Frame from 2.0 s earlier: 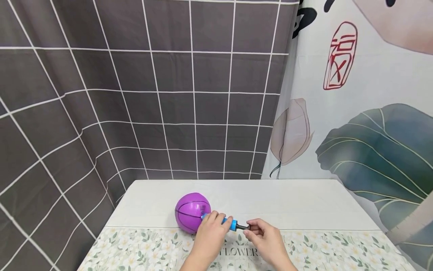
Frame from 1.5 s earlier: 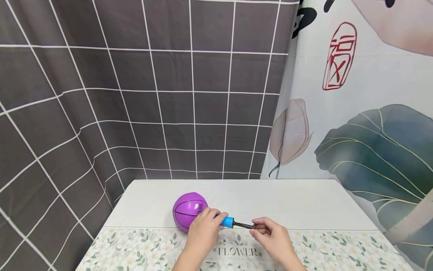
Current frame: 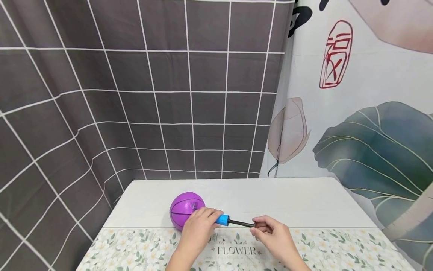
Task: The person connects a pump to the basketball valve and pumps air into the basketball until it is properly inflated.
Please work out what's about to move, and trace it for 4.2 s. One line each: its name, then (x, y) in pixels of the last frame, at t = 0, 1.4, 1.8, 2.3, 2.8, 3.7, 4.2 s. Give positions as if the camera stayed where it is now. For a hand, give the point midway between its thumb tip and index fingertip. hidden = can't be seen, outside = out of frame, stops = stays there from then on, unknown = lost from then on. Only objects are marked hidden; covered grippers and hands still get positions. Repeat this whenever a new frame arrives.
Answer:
left hand: (224, 220) (228, 224) (220, 218) (226, 223) (230, 226) (223, 221) (232, 227)
right hand: (254, 227) (248, 230) (262, 228) (251, 230) (245, 230) (257, 230) (242, 231)

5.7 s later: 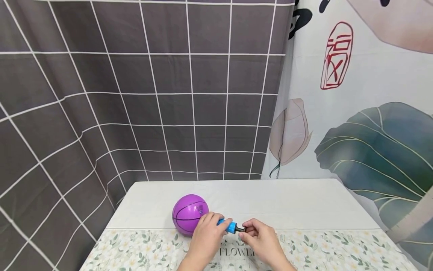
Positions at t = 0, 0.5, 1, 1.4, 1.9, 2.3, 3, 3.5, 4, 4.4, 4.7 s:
blue hand pump with black plunger: (223, 224) (212, 217) (212, 218) (222, 223) (214, 218) (213, 216) (220, 221) (212, 215) (215, 218) (222, 222) (219, 221)
left hand: (232, 228) (219, 220) (220, 221) (230, 226) (222, 222) (220, 219) (230, 224) (219, 218) (224, 221) (231, 227) (227, 225)
right hand: (242, 233) (257, 231) (257, 233) (243, 232) (248, 230) (261, 230) (240, 229) (257, 229) (254, 231) (241, 231) (245, 232)

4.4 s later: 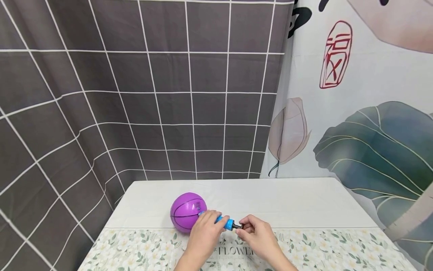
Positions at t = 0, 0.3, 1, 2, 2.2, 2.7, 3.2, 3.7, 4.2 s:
blue hand pump with black plunger: (221, 221) (218, 220) (213, 217) (211, 217) (212, 217) (217, 222) (216, 221) (211, 219) (219, 225)
left hand: (230, 226) (226, 224) (218, 220) (218, 220) (218, 219) (223, 225) (223, 225) (217, 222) (225, 228)
right hand: (240, 230) (244, 231) (256, 230) (257, 231) (259, 231) (245, 233) (245, 234) (259, 234) (246, 236)

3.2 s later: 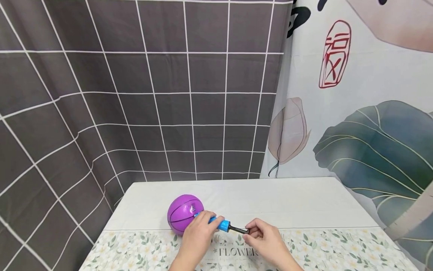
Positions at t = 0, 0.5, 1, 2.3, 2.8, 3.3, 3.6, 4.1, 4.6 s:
right hand: (246, 235) (260, 235) (247, 237) (252, 236) (240, 237) (256, 235) (256, 235) (241, 237) (253, 234)

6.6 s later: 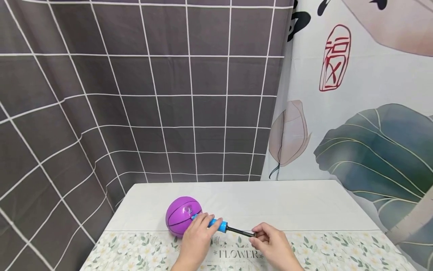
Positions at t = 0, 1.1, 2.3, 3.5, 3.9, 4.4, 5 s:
blue hand pump with black plunger: (214, 224) (210, 222) (208, 221) (211, 223) (208, 221) (216, 227) (220, 230)
left hand: (219, 227) (216, 225) (214, 224) (219, 227) (215, 224) (225, 231) (230, 234)
right hand: (252, 238) (259, 240) (253, 238) (245, 237) (255, 237) (241, 240) (239, 240)

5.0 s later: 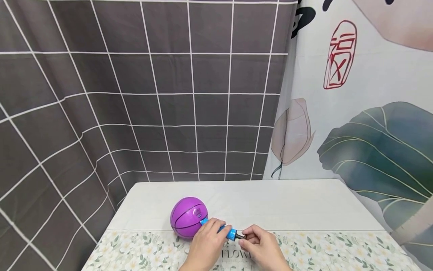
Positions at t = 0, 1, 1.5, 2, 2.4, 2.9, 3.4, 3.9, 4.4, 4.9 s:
blue hand pump with black plunger: (223, 230) (222, 229) (223, 230) (223, 230) (225, 230) (225, 229) (227, 226) (229, 226) (231, 227) (233, 228)
left hand: (232, 235) (203, 211) (204, 208) (205, 207) (206, 207) (207, 206) stops
right hand: (242, 240) (242, 240) (244, 239) (237, 240) (226, 231) (218, 227) (221, 226) (225, 227) (227, 227) (228, 228)

